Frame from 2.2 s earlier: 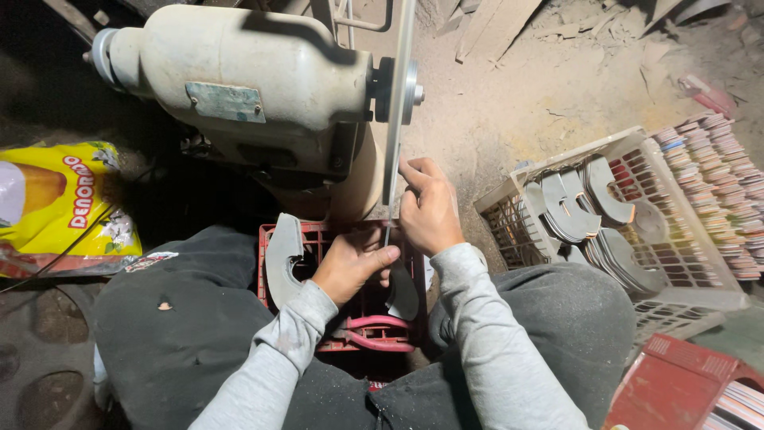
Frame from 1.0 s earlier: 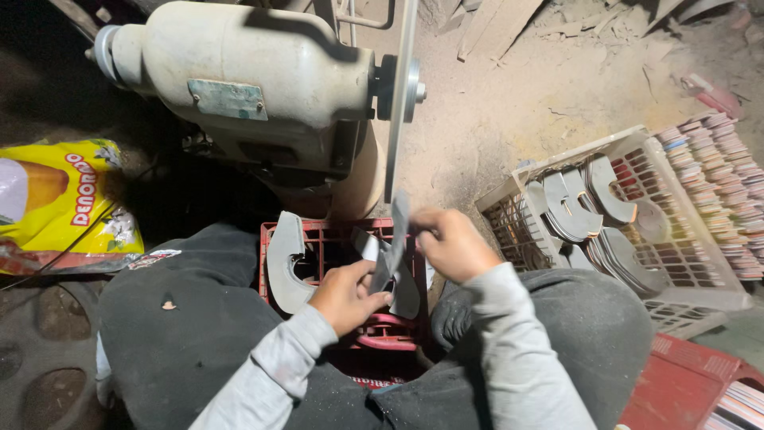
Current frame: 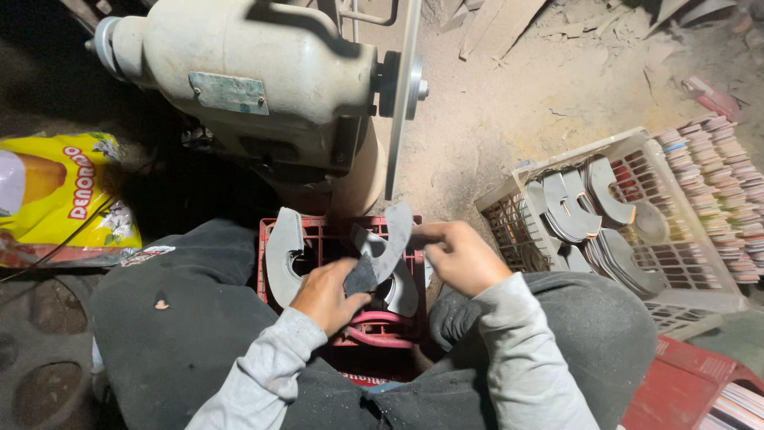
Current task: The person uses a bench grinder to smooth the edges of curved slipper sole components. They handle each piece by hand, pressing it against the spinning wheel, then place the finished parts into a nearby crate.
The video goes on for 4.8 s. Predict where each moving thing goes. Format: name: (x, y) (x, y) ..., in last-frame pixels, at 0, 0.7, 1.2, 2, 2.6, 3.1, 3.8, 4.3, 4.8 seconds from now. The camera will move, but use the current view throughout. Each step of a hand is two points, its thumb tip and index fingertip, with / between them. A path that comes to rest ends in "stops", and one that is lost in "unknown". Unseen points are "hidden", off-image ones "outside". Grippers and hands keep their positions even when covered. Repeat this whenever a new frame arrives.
curved gray slipper sole piece: (389, 248) (417, 252) (398, 198) (396, 205) (393, 228) (388, 223) (416, 226) (393, 224) (397, 195)
left hand: (369, 297)/(359, 266) (408, 323)/(393, 237) (408, 239)/(405, 216) (412, 263)/(404, 229) (396, 280)/(378, 225) (394, 266)/(396, 239) (410, 286)/(399, 236) (398, 269)/(405, 239) (396, 247)/(401, 221)
right hand: (434, 245)/(414, 226) (441, 245)/(451, 230) (421, 189)/(405, 154) (422, 198)/(407, 179) (431, 228)/(412, 220) (412, 206)/(398, 179) (430, 201)/(433, 209) (421, 215)/(405, 188) (419, 191)/(408, 164)

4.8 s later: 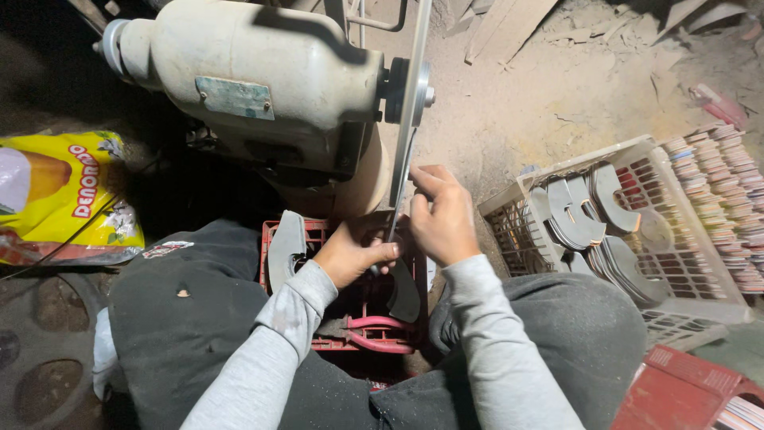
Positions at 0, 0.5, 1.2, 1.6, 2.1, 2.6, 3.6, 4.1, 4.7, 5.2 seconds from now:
curved gray slipper sole piece: (399, 201) (399, 256) (395, 209) (405, 260) (403, 219) (396, 221) (396, 233) (395, 229) (396, 226) (391, 231)
left hand: (397, 252)/(403, 226) (364, 292)/(380, 262) (399, 254)/(397, 244) (440, 343)/(418, 306) (408, 272)/(399, 235) (402, 254)/(407, 234) (406, 284)/(391, 250) (416, 256)/(409, 238) (404, 272)/(375, 252) (406, 256)/(405, 245)
right hand: (420, 197)/(409, 170) (436, 250)/(413, 238) (418, 210)/(403, 174) (427, 283)/(416, 239) (440, 198)/(423, 202) (425, 209)/(403, 179) (438, 224)/(415, 216) (426, 205)/(409, 183) (441, 229)/(427, 234) (410, 212)/(399, 196)

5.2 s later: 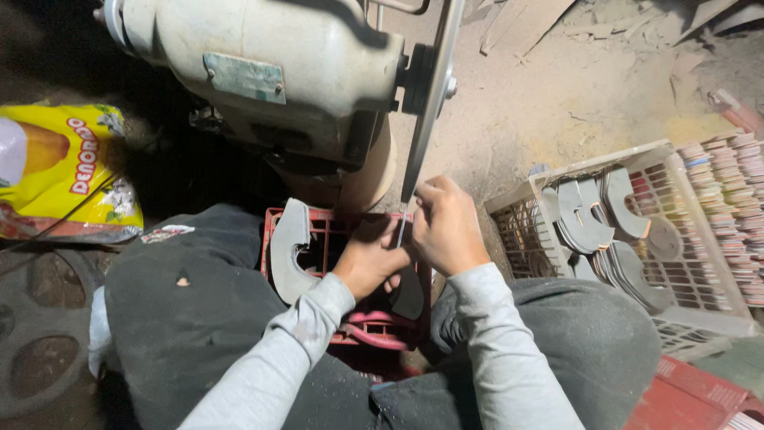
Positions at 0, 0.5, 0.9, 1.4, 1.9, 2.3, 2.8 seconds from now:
curved gray slipper sole piece: (402, 227) (427, 244) (438, 221) (411, 209) (400, 237) (413, 242) (406, 283)
left hand: (416, 253)/(414, 242) (378, 272)/(392, 226) (425, 279)/(403, 229) (417, 243)/(418, 229) (404, 296)/(401, 262) (390, 296)/(384, 256) (308, 234)/(293, 215)
right hand: (424, 208)/(413, 191) (454, 214)/(431, 226) (444, 231)/(456, 231) (433, 194)/(427, 166) (427, 249)/(409, 218) (432, 239)/(427, 227) (401, 247)/(403, 228)

